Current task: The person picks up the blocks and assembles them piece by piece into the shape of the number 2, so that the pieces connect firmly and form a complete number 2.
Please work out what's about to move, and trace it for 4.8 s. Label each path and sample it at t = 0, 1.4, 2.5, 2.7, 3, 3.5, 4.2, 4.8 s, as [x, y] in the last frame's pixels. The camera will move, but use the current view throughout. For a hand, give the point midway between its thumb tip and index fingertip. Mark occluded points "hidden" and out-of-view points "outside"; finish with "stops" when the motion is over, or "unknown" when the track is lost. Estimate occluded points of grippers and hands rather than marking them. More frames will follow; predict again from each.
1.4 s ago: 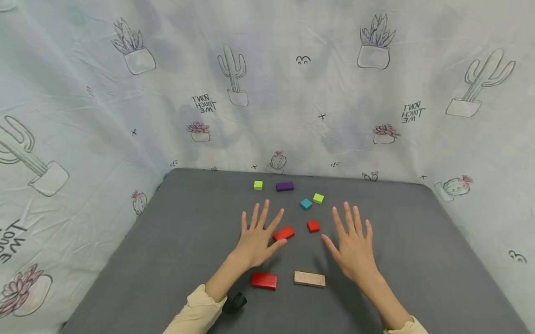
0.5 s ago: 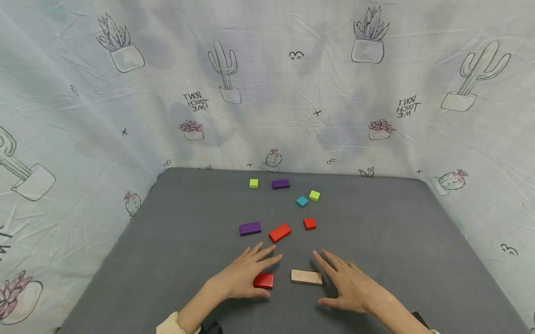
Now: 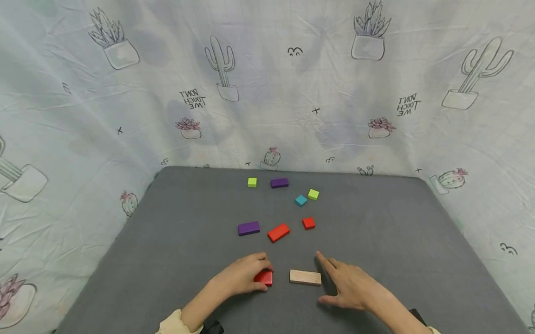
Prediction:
natural wood rectangular block: [305, 277] [305, 277] [303, 268] [299, 267] [294, 267] [288, 274] [283, 281] [276, 284]
left hand: [268, 283] [257, 283] stops
right hand: [316, 280] [316, 283] [312, 280] [309, 277] [303, 277] [297, 284] [292, 288] [283, 290]

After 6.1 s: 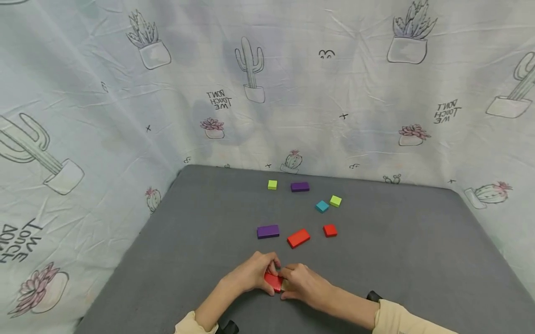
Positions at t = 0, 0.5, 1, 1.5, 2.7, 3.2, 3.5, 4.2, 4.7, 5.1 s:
purple rectangular block: [267, 232] [267, 232] [267, 232] [267, 232] [270, 237] [272, 229] [272, 233] [269, 256] [274, 262] [275, 263]
left hand: [275, 284] [274, 286] [270, 265] [257, 237] [269, 239] [271, 232] [271, 236] [267, 260] [272, 267] [274, 269]

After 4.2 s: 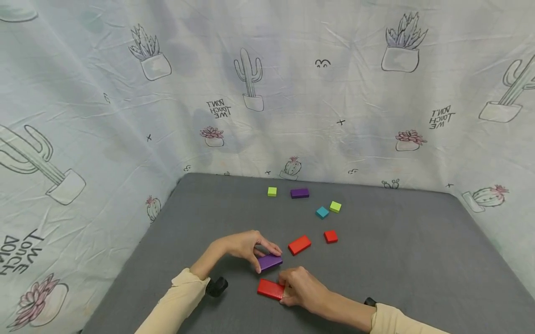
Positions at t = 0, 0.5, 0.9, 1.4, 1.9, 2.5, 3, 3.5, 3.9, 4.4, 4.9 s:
left hand: [268, 267] [273, 274] [275, 275] [273, 275] [277, 271] [270, 274] [266, 283] stops
right hand: [279, 299] [278, 301] [280, 300] [279, 300] [279, 300] [281, 300] [281, 300] [282, 267] [296, 245] [296, 242] [294, 248]

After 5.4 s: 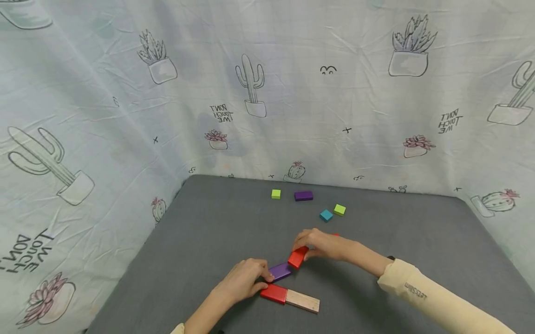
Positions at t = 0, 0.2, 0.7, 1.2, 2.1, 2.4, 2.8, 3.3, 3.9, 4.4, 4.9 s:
small teal square block: [326, 215] [326, 215] [326, 215] [326, 215] [326, 215] [326, 214] [325, 215] [321, 215] [317, 215] [310, 202] [302, 201]
right hand: [294, 259] [296, 254] [293, 257] [290, 258] [326, 219] stops

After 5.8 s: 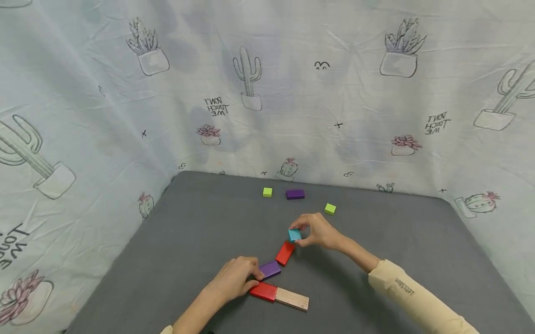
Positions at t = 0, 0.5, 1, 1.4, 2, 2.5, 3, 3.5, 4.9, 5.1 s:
small red square block: [325, 239] [325, 239] [325, 239] [325, 239] [325, 239] [325, 239] [325, 239] [325, 239] [328, 219] [325, 207]
right hand: [290, 238] [289, 234] [289, 235] [288, 237] [288, 239] [288, 239] [288, 239] [290, 235] [323, 223] [320, 211]

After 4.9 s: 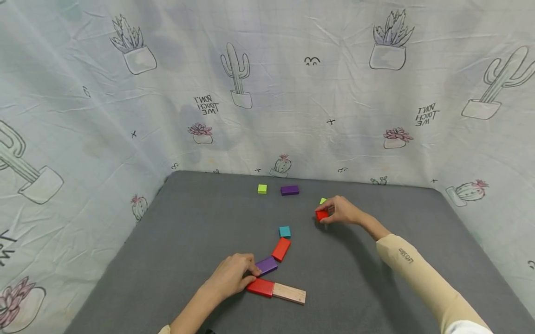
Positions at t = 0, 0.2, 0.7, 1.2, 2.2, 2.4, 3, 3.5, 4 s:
small red square block: [322, 214] [318, 203] [303, 198] [286, 206] [281, 219] stops
small lime green square block: [324, 201] [324, 201] [324, 201] [324, 201] [324, 201] [324, 201] [324, 201] [324, 202] [331, 187]
right hand: [317, 219] [314, 206] [298, 200] [282, 210] [280, 221] [281, 222] [282, 219] [321, 200] [331, 189]

